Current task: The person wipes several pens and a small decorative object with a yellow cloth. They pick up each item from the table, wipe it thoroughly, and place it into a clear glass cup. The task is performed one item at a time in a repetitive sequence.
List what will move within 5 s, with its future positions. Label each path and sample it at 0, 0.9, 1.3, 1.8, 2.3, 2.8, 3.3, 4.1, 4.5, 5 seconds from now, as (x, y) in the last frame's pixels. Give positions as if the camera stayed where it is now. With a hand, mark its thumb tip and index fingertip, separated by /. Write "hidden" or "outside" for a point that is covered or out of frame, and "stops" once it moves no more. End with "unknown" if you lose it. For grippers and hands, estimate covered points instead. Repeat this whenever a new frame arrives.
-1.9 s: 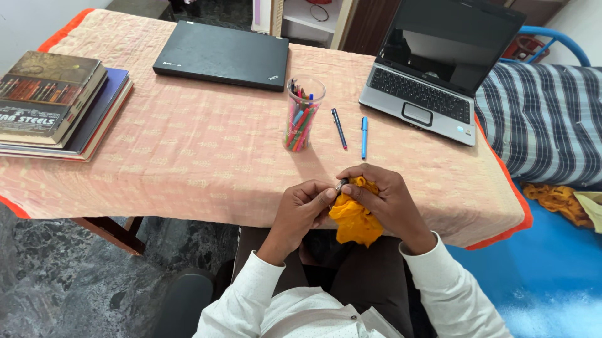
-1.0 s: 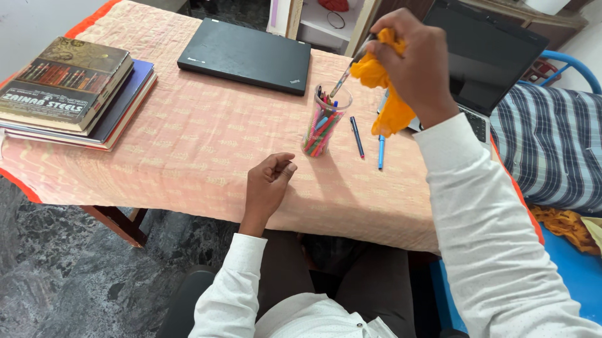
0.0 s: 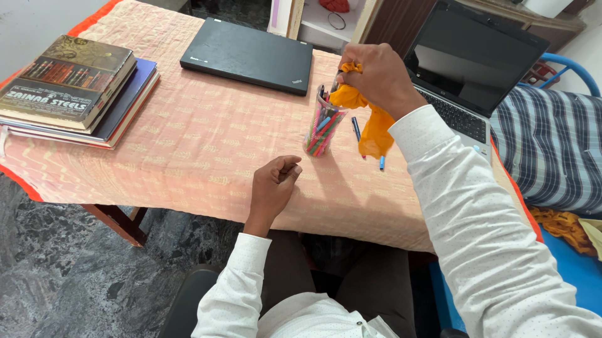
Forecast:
yellow cloth: (369, 117) (378, 108) (381, 109) (373, 106) (353, 95) (357, 133) (374, 136) (395, 175) (410, 204) (406, 247)
clear pen with black cap: (334, 89) (346, 86) (345, 87) (343, 88) (337, 91) (332, 100) hidden hidden hidden hidden
light blue pen: (382, 161) (382, 161) (382, 161) (382, 161) (382, 161) (382, 161) (382, 161) (387, 143) (392, 161) (376, 208)
left hand: (299, 168)/(298, 159) (300, 170)/(300, 160) (300, 170)/(300, 161) (300, 170)/(301, 161) (300, 170)/(300, 161) (300, 169)/(299, 161) (300, 170)/(300, 161) (304, 170)/(303, 162) (337, 190)/(340, 179) (376, 222)/(381, 221)
right hand: (335, 76)/(347, 65) (353, 64)/(362, 53) (356, 60)/(365, 50) (349, 65)/(358, 57) (339, 74)/(348, 66) (339, 92)/(341, 85) (346, 89)/(339, 86) (382, 158)/(398, 162) (390, 183)/(391, 190) (431, 215)/(425, 215)

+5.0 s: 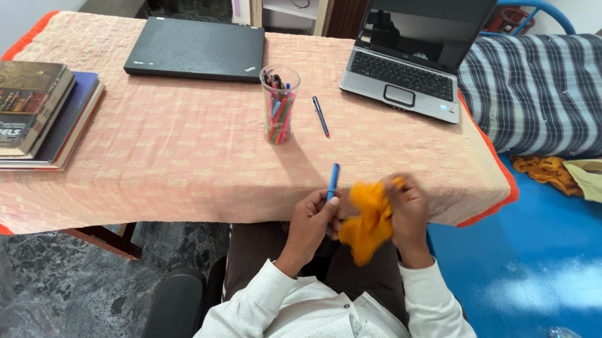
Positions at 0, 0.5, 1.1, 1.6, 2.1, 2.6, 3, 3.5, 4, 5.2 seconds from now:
yellow cloth: (368, 218) (330, 188) (335, 197) (353, 214) (348, 232) (340, 243) (331, 244) (337, 262) (330, 258) (346, 211)
light blue pen: (333, 184) (331, 204) (329, 228) (327, 197) (336, 193) (319, 193) stops
left hand: (336, 199)/(342, 197) (333, 210)/(336, 214) (333, 208)/(342, 207) (326, 196)/(337, 189) (332, 197)/(345, 194) (320, 187)/(328, 192) (315, 188)/(324, 191) (307, 187)/(321, 189) (307, 190)/(321, 190) (309, 189)/(321, 197)
right hand: (386, 182)/(383, 183) (342, 207)/(336, 195) (344, 214)/(344, 199) (361, 211)/(361, 203) (344, 221)/(348, 214) (336, 235)/(339, 225) (332, 241)/(329, 232) (338, 247)/(339, 230) (333, 237)/(334, 221) (339, 181)/(332, 170)

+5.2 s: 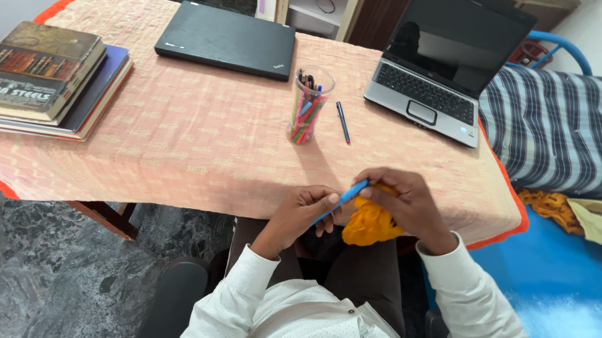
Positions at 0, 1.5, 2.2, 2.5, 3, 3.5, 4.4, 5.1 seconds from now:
yellow cloth: (371, 222) (341, 109) (340, 109) (350, 115) (373, 145) (381, 189) (377, 205) (383, 222)
light blue pen: (342, 200) (315, 81) stops
dark blue pen with pink end: (343, 122) (343, 122) (343, 122) (343, 122) (343, 122) (349, 142) hidden (368, 213)
left hand: (335, 195)/(344, 204) (288, 161)/(288, 151) (289, 163)/(290, 155) (289, 164)/(290, 155) (293, 162)/(293, 154) (308, 170)/(308, 157) (358, 226)/(369, 216) (368, 222)/(378, 215)
right hand: (367, 190)/(361, 179) (315, 73)/(319, 64) (317, 75)/(321, 71) (319, 69)/(320, 66) (349, 124)/(359, 121) (359, 171)/(360, 174) (370, 214)/(380, 191) (398, 208)/(382, 197)

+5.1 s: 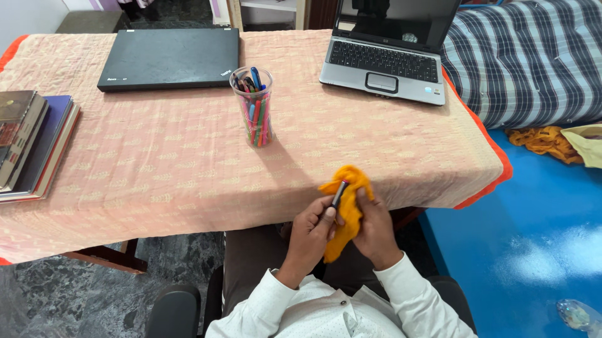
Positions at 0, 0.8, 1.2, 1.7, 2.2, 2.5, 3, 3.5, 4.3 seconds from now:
yellow cloth: (347, 208) (314, 214) (308, 204) (301, 211) (303, 208) (319, 223) (322, 251) (322, 204) (305, 99)
dark blue pen with pink end: (335, 201) (304, 193) (303, 195) (293, 196) (283, 182) (277, 183) (260, 183) (281, 195) (240, 70)
left hand: (335, 210)/(343, 202) (308, 204)/(310, 195) (305, 205)/(309, 187) (285, 198)/(297, 184) (279, 183)/(292, 181) (270, 179)/(285, 177) (251, 177)/(268, 174) (280, 178)/(291, 196) (240, 169)/(243, 162)
right hand: (358, 191)/(342, 183) (327, 224)/(316, 202) (318, 221)/(307, 202) (307, 230)/(297, 214) (307, 232)/(299, 220) (322, 225)/(314, 217) (324, 220)/(326, 226) (305, 172)/(297, 164) (242, 44)/(241, 39)

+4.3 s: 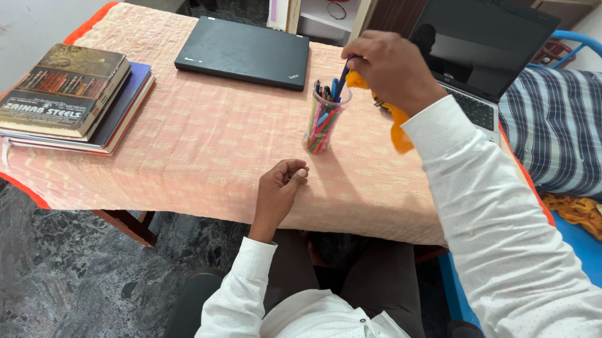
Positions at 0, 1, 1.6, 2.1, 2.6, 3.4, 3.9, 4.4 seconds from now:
yellow cloth: (393, 120) (377, 102) (368, 82) (394, 80) (387, 163) (415, 203) (492, 295) outside
dark blue pen with pink end: (342, 81) (340, 69) (329, 63) (355, 55) (363, 158) (293, 150) (379, 146) (379, 146)
left hand: (303, 170)/(306, 164) (306, 173)/(307, 168) (307, 174)/(308, 169) (306, 175)/(307, 169) (373, 170)/(361, 142) (311, 161)/(305, 154) (376, 169)/(385, 166) (460, 201)/(459, 198)
right hand: (350, 58)/(348, 53) (351, 38)/(347, 33) (342, 35)/(338, 25) (386, 25)/(382, 15) (364, 135)/(366, 128) (419, 180)/(411, 179) (503, 251)/(495, 253) outside

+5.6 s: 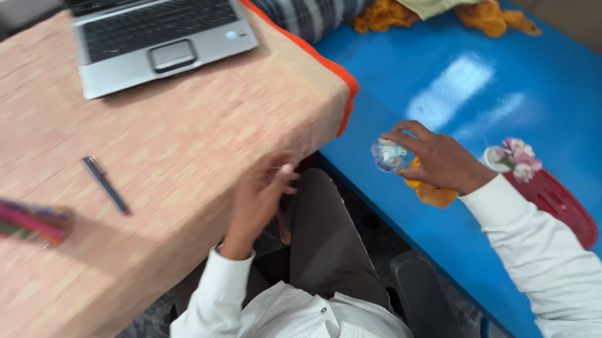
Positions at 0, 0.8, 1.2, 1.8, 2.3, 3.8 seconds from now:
yellow cloth: (431, 188) (135, 220) (93, 279) (101, 273) (87, 263) (135, 262)
small glass ornament: (390, 154) (165, 215) (107, 218) (105, 232) (95, 216) (125, 231)
left hand: (288, 165)/(292, 153) (112, 208)/(137, 184) (52, 245)/(65, 221) (55, 239)/(68, 220) (29, 242)/(53, 216) (135, 243)/(115, 208)
right hand: (400, 178)/(384, 139) (133, 217)/(121, 204) (106, 268)/(66, 274) (70, 248)/(23, 253) (106, 272)/(83, 275) (143, 243)/(118, 246)

